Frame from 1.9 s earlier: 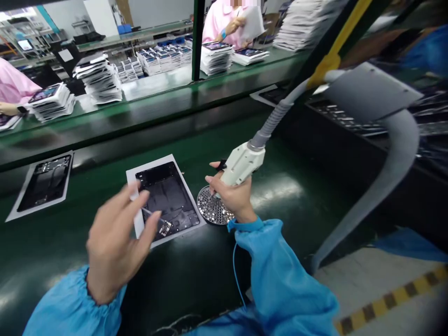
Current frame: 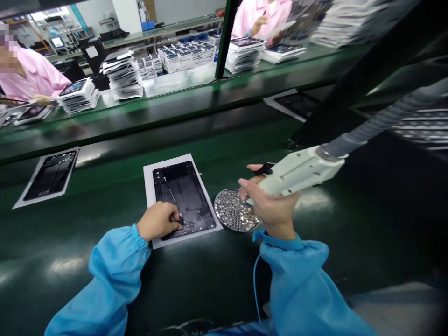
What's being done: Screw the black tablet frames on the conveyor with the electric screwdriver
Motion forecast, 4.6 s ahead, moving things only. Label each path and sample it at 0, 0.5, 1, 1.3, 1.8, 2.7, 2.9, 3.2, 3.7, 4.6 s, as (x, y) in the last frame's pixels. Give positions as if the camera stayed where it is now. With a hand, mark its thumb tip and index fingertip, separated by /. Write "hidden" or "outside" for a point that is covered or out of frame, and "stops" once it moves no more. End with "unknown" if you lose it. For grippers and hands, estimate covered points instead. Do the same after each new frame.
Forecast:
white electric screwdriver: (298, 174) (290, 174) (290, 175) (291, 174) (294, 176) (214, 196) (215, 200) (212, 200) (270, 172) (258, 172)
small circuit board with flex cable: (178, 211) (185, 198) (188, 215) (192, 218) (189, 220) (181, 208) stops
left hand: (180, 227)/(177, 224) (187, 213)/(182, 216) (191, 225)/(188, 229) (190, 226)/(186, 226) (189, 235)/(188, 232) (191, 228)/(196, 225) stops
right hand: (240, 179)/(248, 170) (238, 180)/(245, 172) (237, 181)/(245, 178) (237, 182)/(246, 183) (237, 183)/(246, 176) (184, 204)/(189, 194) (183, 208)/(189, 200) (181, 208)/(184, 199) (226, 181)/(232, 172) (222, 181)/(228, 175)

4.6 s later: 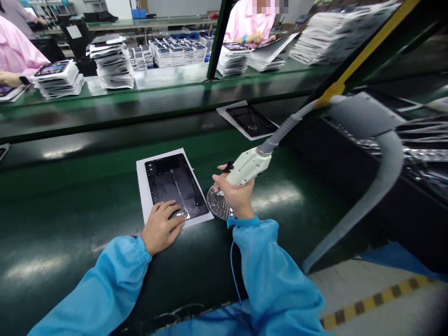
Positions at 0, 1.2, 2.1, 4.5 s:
white electric screwdriver: (247, 167) (207, 188) (206, 189) (278, 162)
small circuit board with flex cable: (182, 204) (182, 204) (182, 204) (172, 204)
left hand: (182, 221)/(186, 219) (186, 227)/(186, 215) (186, 226)/(186, 215) (140, 195)/(134, 205)
right hand: (215, 175)/(220, 170) (174, 201)/(177, 195) (174, 204)/(176, 196) (247, 168)/(256, 166)

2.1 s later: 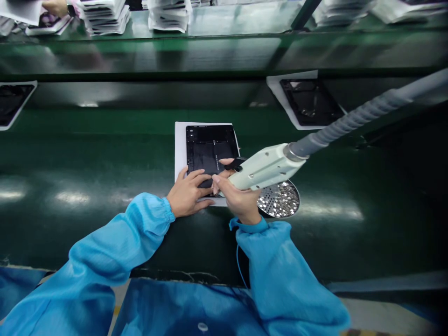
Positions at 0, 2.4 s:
white electric screwdriver: (265, 168) (375, 158)
black tablet frame on white sheet: (213, 159) (204, 154)
small circuit board with flex cable: (217, 163) (208, 175)
left hand: (213, 202)/(215, 191) (173, 158)/(164, 166)
right hand: (214, 175)/(218, 168) (316, 157)/(331, 158)

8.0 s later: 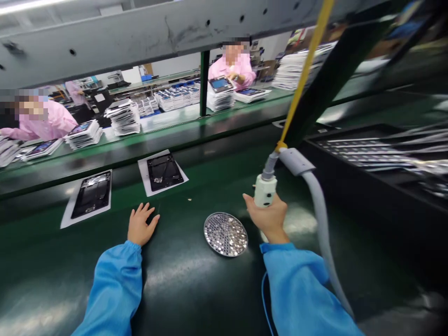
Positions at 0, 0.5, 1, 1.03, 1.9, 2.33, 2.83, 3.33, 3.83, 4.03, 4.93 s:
white electric screwdriver: (265, 191) (269, 194) (257, 193) (257, 193) (260, 190) (265, 189) (229, 198) (227, 198) (224, 200) (232, 199) (229, 210)
black tablet frame on white sheet: (164, 172) (164, 172) (154, 175) (154, 174) (166, 229) (161, 223) (167, 225) stops
small circuit board with flex cable: (160, 177) (160, 177) (152, 179) (152, 178) (157, 241) (156, 234) (165, 239) (166, 238) (165, 237) (165, 233) (176, 245)
left hand: (156, 217)/(154, 209) (156, 214)/(157, 210) (166, 193)/(165, 192) (167, 193)/(165, 191) (177, 268)/(177, 270) (177, 261)/(177, 254) (177, 266)/(182, 267) (163, 249)/(164, 244) (163, 247)/(165, 246) (168, 246)/(170, 248) (187, 257)/(186, 256)
right hand: (243, 194)/(253, 196) (244, 196)/(254, 196) (239, 196)/(249, 198) (239, 196)/(248, 197) (240, 193)/(249, 197) (229, 200)/(237, 190) (202, 207)/(207, 200) (201, 207)/(207, 201) (200, 208)/(206, 202) (203, 208)/(209, 201) (192, 221)/(200, 211)

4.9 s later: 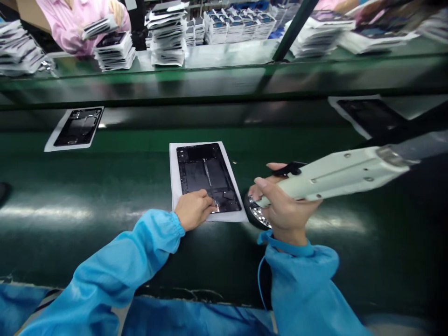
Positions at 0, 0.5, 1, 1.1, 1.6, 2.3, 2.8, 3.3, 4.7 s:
white electric screwdriver: (336, 175) (261, 184) (253, 190) (251, 187) (333, 170) (315, 171) (301, 176) (246, 178) (418, 172)
small circuit board with flex cable: (212, 196) (210, 182) stops
left hand: (216, 209)/(212, 208) (209, 216)/(213, 214) (206, 215)/(213, 213) (205, 213)/(212, 212) (206, 210)/(208, 204) (206, 209)/(207, 205) (209, 208)/(207, 200) (210, 211)/(211, 202) (189, 198)/(187, 192)
right hand: (255, 177)/(269, 169) (217, 187)/(224, 182) (213, 192)/(217, 184) (216, 190)/(220, 179) (270, 172)/(280, 164) (262, 173)/(269, 167) (240, 179)/(247, 169) (209, 183)/(214, 175) (319, 173)/(334, 170)

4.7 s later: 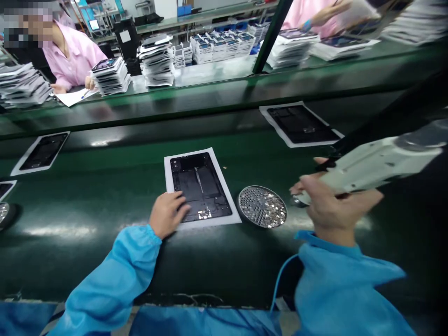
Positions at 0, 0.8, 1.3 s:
white electric screwdriver: (371, 166) (326, 169) (296, 171)
black tablet frame on white sheet: (199, 187) (191, 164) (169, 137)
small circuit board with flex cable: (204, 205) (191, 180) (169, 148)
left hand: (186, 205)/(184, 200) (172, 164)/(162, 165) (160, 145)/(153, 140)
right hand: (294, 173)/(309, 170) (299, 167)/(305, 174) (291, 169)/(296, 162)

